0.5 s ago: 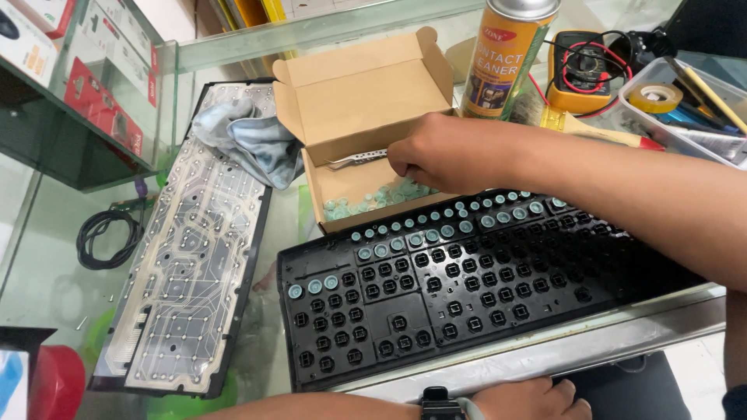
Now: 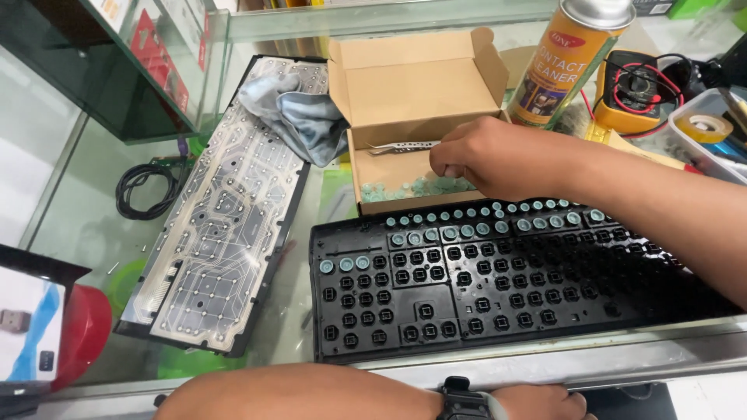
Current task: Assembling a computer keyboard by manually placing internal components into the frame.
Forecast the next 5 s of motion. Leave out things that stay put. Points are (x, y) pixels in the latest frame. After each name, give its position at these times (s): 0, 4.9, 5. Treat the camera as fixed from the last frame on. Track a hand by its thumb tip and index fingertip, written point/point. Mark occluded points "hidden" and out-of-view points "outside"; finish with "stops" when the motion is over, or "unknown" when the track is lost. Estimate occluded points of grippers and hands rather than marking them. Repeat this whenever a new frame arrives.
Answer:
left hand: outside outside/(578, 405) outside/(581, 412)
right hand: (464, 164)/(453, 178) (410, 187)/(390, 187) (406, 191)/(397, 190)

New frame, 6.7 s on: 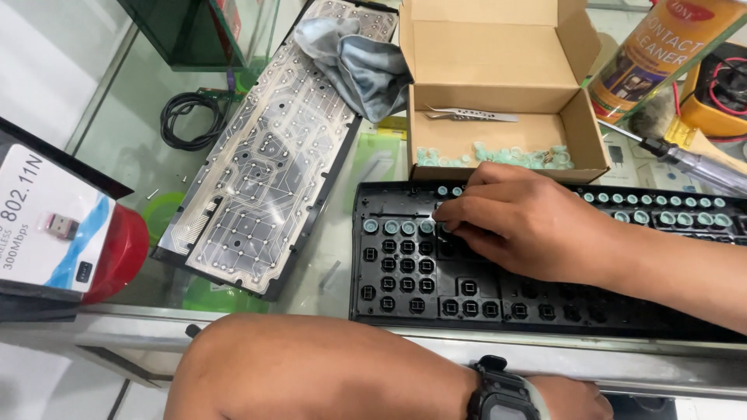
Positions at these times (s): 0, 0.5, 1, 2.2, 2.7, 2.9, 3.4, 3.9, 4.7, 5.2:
teal rubber dome: (435, 217) (443, 228) (449, 228) stops
teal rubber dome: hidden hidden hidden hidden hidden hidden hidden (449, 229) (465, 233) (461, 230)
left hand: outside/(593, 414) outside/(593, 419) outside (698, 258)/(720, 238) (502, 143)/(493, 148) (490, 145)/(483, 146) (465, 134)/(462, 134) (462, 238)/(462, 233) (470, 242)/(471, 240) (463, 234)/(460, 241)
right hand: (453, 228)/(438, 216) (455, 231)/(440, 218) outside outside (744, 128)/(738, 134) (746, 128)/outside (732, 143)/(722, 142) (710, 162)/(698, 159) (700, 183)/(689, 179) (700, 182)/(687, 178)

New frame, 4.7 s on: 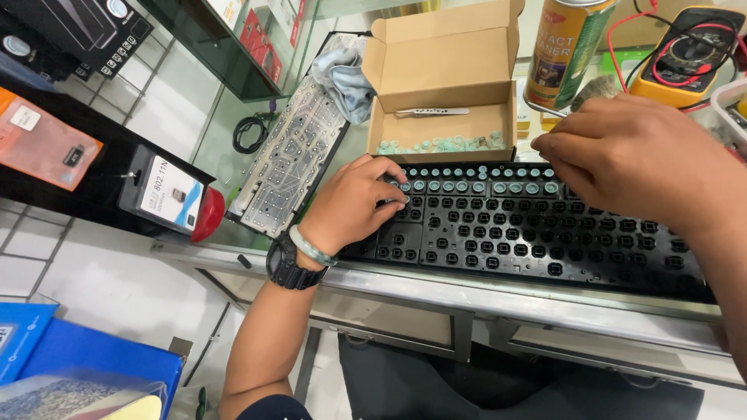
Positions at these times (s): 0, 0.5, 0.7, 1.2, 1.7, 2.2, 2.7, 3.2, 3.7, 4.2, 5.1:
teal rubber dome: hidden hidden hidden hidden hidden (440, 126) (418, 196) (422, 197) (439, 190) (484, 208) (465, 196)
left hand: (401, 204)/(403, 203) (398, 199)/(398, 205) (385, 175)/(401, 172) (454, 127)/(461, 126) (475, 133)/(476, 140) (438, 127)/(436, 128) (411, 203)/(407, 203) (413, 201)/(411, 205) (435, 193)/(435, 193) (480, 205)/(482, 208) (458, 195)/(463, 199)
right hand: (549, 152)/(548, 150) (552, 152)/(548, 149) (552, 152)/(546, 147) (558, 139)/(571, 146) (562, 141)/(578, 150) (560, 155)/(559, 149) (554, 160)/(547, 147) (556, 154)/(552, 148) (549, 156)/(553, 158) (490, 212)/(508, 207) (619, 93)/(645, 102)

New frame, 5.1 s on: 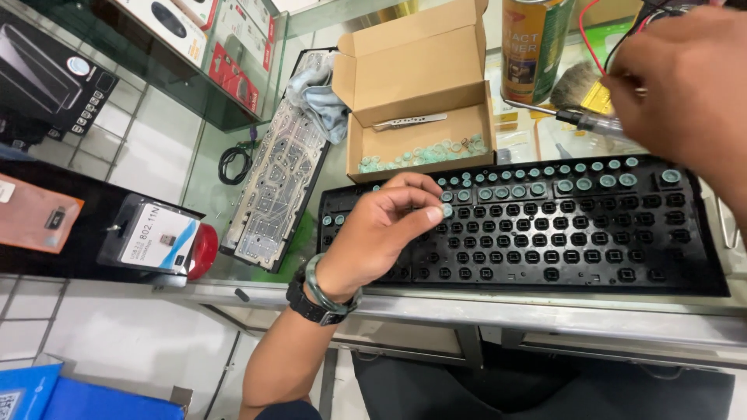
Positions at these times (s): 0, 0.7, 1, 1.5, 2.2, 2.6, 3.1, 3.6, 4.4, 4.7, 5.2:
teal rubber dome: (446, 211) (405, 214) (404, 215) (404, 217) (404, 219) (406, 219) (407, 218) (409, 217) (404, 214) stops
left hand: (438, 211)/(445, 214) (400, 218)/(398, 225) (393, 219)/(392, 228) (384, 219)/(389, 234) (366, 234)/(386, 235) (377, 230)/(397, 227) (401, 218)/(400, 227) (400, 219)/(402, 226) (446, 132)/(451, 134) (447, 127)/(455, 115) (421, 178)/(433, 146)
right hand: (598, 81)/(626, 87) (588, 102)/(597, 74) (583, 111)/(590, 82) (576, 121)/(583, 100) (574, 134)/(577, 111) (573, 139)/(577, 115) (572, 140)/(573, 117) (573, 140)/(574, 119) (574, 137)/(586, 117) (570, 139)/(586, 123) (569, 144)/(579, 123)

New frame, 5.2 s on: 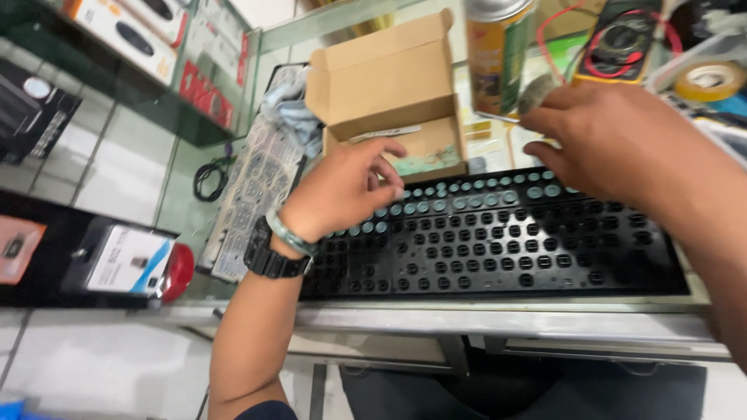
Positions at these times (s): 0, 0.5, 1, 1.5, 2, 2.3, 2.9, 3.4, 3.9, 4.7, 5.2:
teal rubber dome: (399, 192) (397, 227) (397, 227) hidden hidden hidden (401, 223) (401, 223) (401, 223) (401, 223) hidden
teal rubber dome: hidden hidden hidden hidden hidden hidden hidden hidden hidden (400, 173) (430, 199)
left hand: (397, 190)/(407, 158) (390, 224)/(406, 201) (388, 225)/(407, 193) (387, 236)/(408, 207) (386, 232)/(404, 211) (388, 231)/(409, 205) (403, 159)/(408, 149) (402, 150)/(415, 157) (400, 141)/(410, 130) (400, 178)/(409, 153) (425, 201)/(417, 167)
right hand: (537, 152)/(546, 132) (532, 154)/(530, 129) (533, 158)/(528, 132) (533, 161)/(527, 134) (534, 164)/(526, 138) (534, 165)/(524, 140) (539, 162)/(528, 135) (532, 160)/(523, 140) (533, 161)/(525, 142) (508, 170)/(502, 152) (441, 208)/(438, 197)

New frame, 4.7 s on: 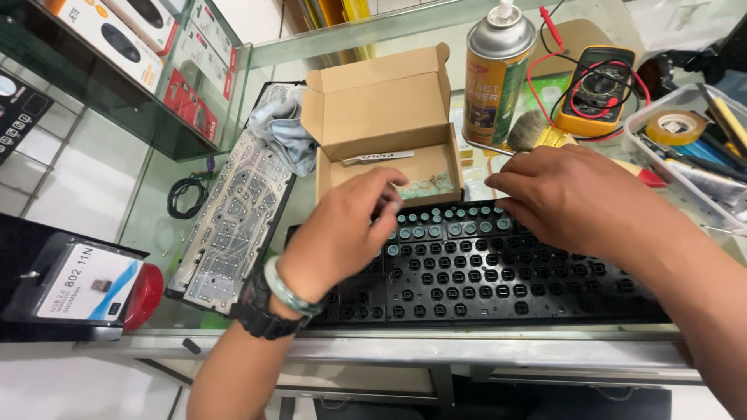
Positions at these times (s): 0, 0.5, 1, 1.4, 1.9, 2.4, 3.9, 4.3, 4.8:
teal rubber dome: (397, 203) (430, 230) (426, 237) (415, 244) (408, 250) hidden hidden (403, 250) (403, 250)
left hand: (397, 208)/(406, 183) (424, 233)/(416, 198) (427, 238)/(416, 218) (409, 240)/(409, 216) (399, 237)/(404, 223) (384, 241)/(392, 255) (380, 236)/(387, 247) (382, 237)/(397, 246) (380, 240)/(397, 247)
right hand: (500, 204)/(494, 186) (443, 241)/(438, 229) (431, 249)/(429, 236) (424, 260)/(414, 248) (415, 256)/(416, 251) (409, 248)/(416, 250) (406, 259)/(400, 250) (411, 258)/(410, 252) (414, 255)/(411, 252)

